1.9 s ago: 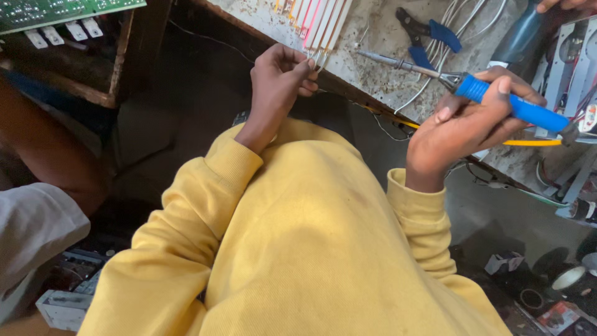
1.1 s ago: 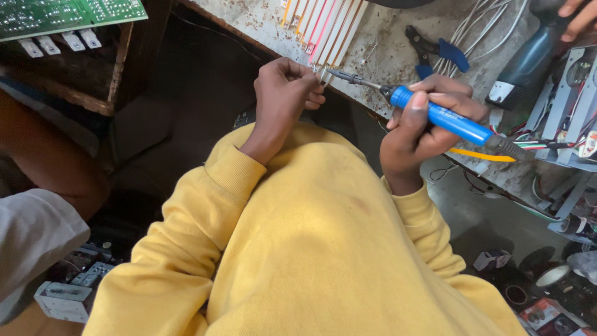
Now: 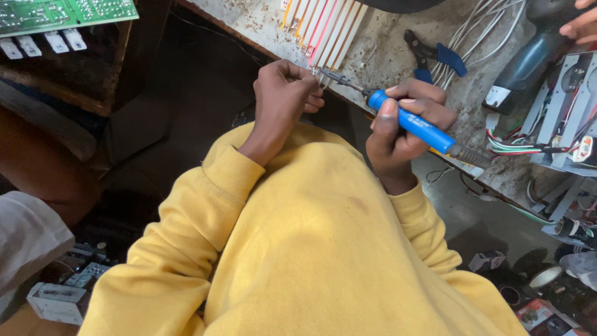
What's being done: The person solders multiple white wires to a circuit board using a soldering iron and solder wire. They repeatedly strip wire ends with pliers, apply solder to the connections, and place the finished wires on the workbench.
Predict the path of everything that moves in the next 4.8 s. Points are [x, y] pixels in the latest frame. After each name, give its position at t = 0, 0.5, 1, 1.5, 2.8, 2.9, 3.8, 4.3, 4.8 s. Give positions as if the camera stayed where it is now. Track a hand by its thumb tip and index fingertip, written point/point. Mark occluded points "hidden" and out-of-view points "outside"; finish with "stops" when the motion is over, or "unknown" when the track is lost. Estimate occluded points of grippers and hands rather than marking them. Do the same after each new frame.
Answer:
blue soldering iron: [384, 104] [425, 105] [443, 102] [440, 102] [431, 123] [432, 123] [422, 114] [410, 109] [405, 104]
left hand: [313, 77]/[314, 82] [313, 75]/[315, 81] [316, 78]/[317, 84] [315, 79]/[317, 84] [316, 77]/[304, 71] [317, 77]/[306, 74] [315, 75]/[313, 74] [310, 77]/[302, 58] [304, 74]/[300, 46]
right hand: [392, 100]/[413, 101] [442, 105]/[458, 110] [459, 100]/[471, 105] [457, 99]/[469, 105] [452, 122]/[466, 124] [450, 123]/[465, 125] [443, 115]/[459, 114] [427, 106]/[445, 106] [420, 102]/[438, 101]

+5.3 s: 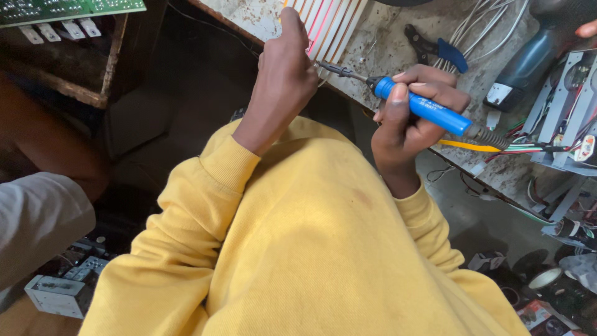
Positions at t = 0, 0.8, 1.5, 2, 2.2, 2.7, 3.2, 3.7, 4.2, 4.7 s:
blue soldering iron: [390, 90] [388, 87] [384, 88] [417, 96] [438, 104] [440, 97] [443, 97] [482, 120] [544, 202] [529, 247]
white wire: [316, 70] [311, 69] [314, 71] [317, 72] [316, 74] [319, 75] [317, 75] [315, 69] [333, 73] [326, 72]
left hand: [299, 57]/[296, 33] [301, 55]/[292, 27] [299, 53]/[294, 29] [300, 58]/[294, 28] [304, 59]/[296, 29] [304, 59]/[299, 35] [303, 55]/[299, 35] [307, 55]/[295, 29] [343, 55]/[335, 36] [327, 81]/[312, 54]
right hand: [401, 86]/[418, 85] [404, 87]/[424, 84] [393, 86]/[414, 85] [430, 98]/[450, 100] [454, 103]/[470, 109] [454, 95]/[468, 102] [457, 93]/[472, 98] [494, 120]/[508, 127] [520, 202]/[554, 210] [524, 265]/[532, 249]

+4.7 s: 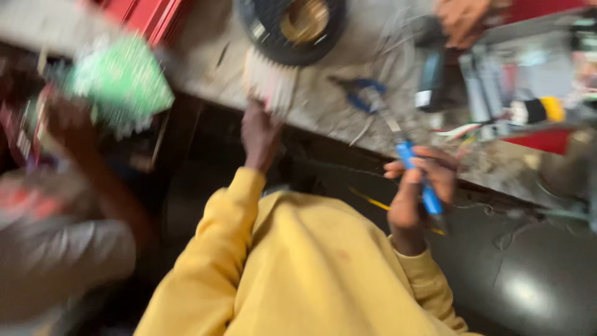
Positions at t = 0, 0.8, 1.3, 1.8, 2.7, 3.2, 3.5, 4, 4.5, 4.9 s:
blue soldering iron: [407, 154] [436, 155] [453, 162] [469, 211] [416, 187] [420, 181] stops
blue-handled wire stripper pliers: [358, 91] [358, 91] [358, 91] [358, 91] [358, 91] [358, 91] [358, 91] [369, 86] [423, 122] [454, 140]
white wire: [282, 116] [279, 120] [273, 120] [268, 120] stops
white wire: [368, 126] [368, 126] [368, 126] [368, 126] [384, 119] [336, 86] [337, 40] [299, 21] [347, 6] [372, 41]
left hand: [277, 116]/[262, 102] [274, 124]/[269, 126] [278, 132]/[280, 132] [264, 164]/[254, 161] [380, 141]/[382, 143] [378, 113]/[376, 117] [362, 93]/[357, 95] [359, 54]/[350, 58] [451, 58]/[435, 69] [506, 98]/[488, 105]
right hand: [417, 173]/[421, 161] [425, 167]/[428, 161] [435, 171]/[431, 162] [487, 216]/[478, 214] [437, 181]/[434, 183] [424, 184]/[429, 188] [383, 94]/[396, 83] [364, 85]/[375, 70] [425, 127]/[428, 108] [456, 152]/[464, 137]

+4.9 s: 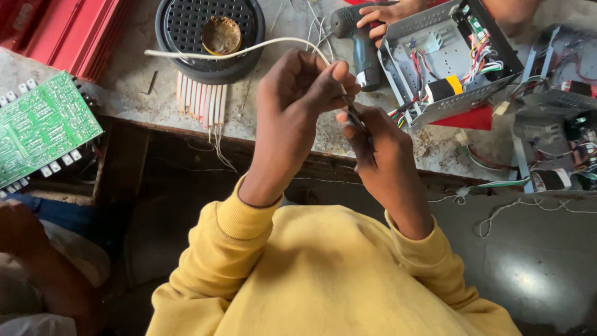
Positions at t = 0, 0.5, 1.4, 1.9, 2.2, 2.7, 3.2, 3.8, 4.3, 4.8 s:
blue-handled wire stripper pliers: [356, 119] [363, 119] [374, 119] [363, 125] [374, 120] [345, 130] [354, 130] [375, 107] [360, 107] [371, 119]
white wire: [252, 49] [242, 64] [253, 97] [243, 102] [232, 107] [247, 109] [240, 148] [315, 122] [341, 103] [333, 121]
left hand: [339, 68]/[334, 78] [349, 80]/[339, 87] [370, 92]/[357, 88] [355, 101]/[349, 98] [309, 94]/[308, 102] [311, 130]/[305, 125] [330, 157]/[328, 142] [347, 114]/[339, 106] [342, 115]/[334, 107] [343, 110]/[326, 121]
right hand: [347, 128]/[349, 113] [359, 129]/[365, 105] [366, 122]/[372, 112] [358, 131]/[363, 112] [351, 128]/[354, 118] [326, 129]/[333, 129] [343, 116]/[349, 109] [360, 102]/[365, 91] [354, 108]/[356, 93] [357, 111]/[358, 101]

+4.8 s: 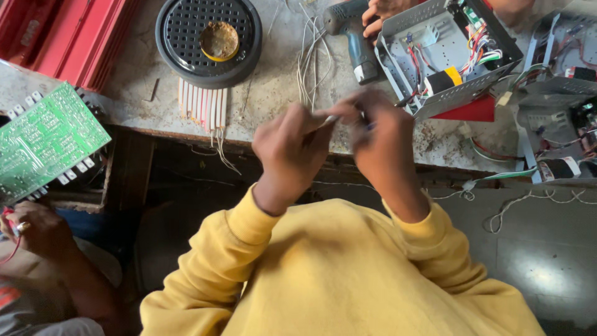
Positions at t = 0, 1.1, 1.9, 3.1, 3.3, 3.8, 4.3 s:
blue-handled wire stripper pliers: [365, 118] [325, 110] [277, 104] hidden hidden [273, 91] [273, 91]
round yellow flux tin: [219, 41] [219, 41] [219, 41] [293, 53] [302, 66] [346, 99] [329, 96]
white wire: [326, 120] [302, 160] [228, 157] [284, 43] [297, 55] [231, 153] [225, 188]
left hand: [335, 109]/[318, 122] [287, 104]/[290, 107] [223, 99]/[215, 104] [289, 47]/[287, 50] [300, 62]/[296, 63] [294, 96]/[288, 91] [230, 152]/[229, 152]
right hand: [349, 110]/[350, 100] [319, 117]/[318, 105] [262, 108]/[272, 91] [287, 77]/[308, 27] [301, 89]/[312, 39] [330, 111]/[356, 78] [361, 172]/[360, 177]

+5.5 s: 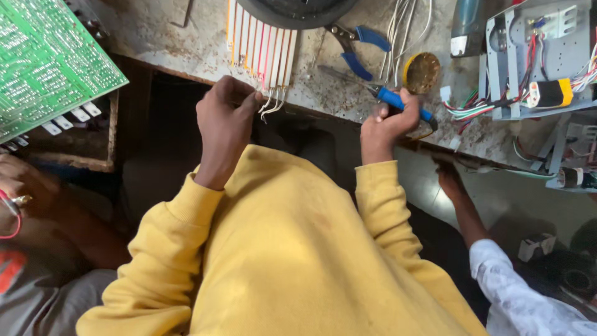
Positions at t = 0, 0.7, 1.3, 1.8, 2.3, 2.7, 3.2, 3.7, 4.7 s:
blue soldering iron: [390, 98] [384, 103] [382, 132] [349, 129] [328, 114] [322, 115] [326, 116] [331, 116] [349, 127]
white wire: [260, 98] [270, 110] [273, 106] [269, 104] [269, 103] [269, 102] [269, 101] [269, 102] [275, 105]
left hand: [260, 93]/[250, 96] [273, 110]/[267, 114] [272, 104]/[268, 113] [271, 102]/[270, 113] [271, 100]/[271, 111] [272, 100]/[271, 111] [271, 100]/[270, 111] [271, 103]/[270, 111] [275, 104]/[276, 111]
right hand: [409, 96]/[402, 99] [407, 97]/[397, 104] [408, 128]/[403, 128] [370, 125]/[374, 126] [345, 110]/[348, 112] [337, 112]/[342, 113] [341, 114]/[345, 114] [348, 112]/[352, 115] [369, 122]/[371, 125]

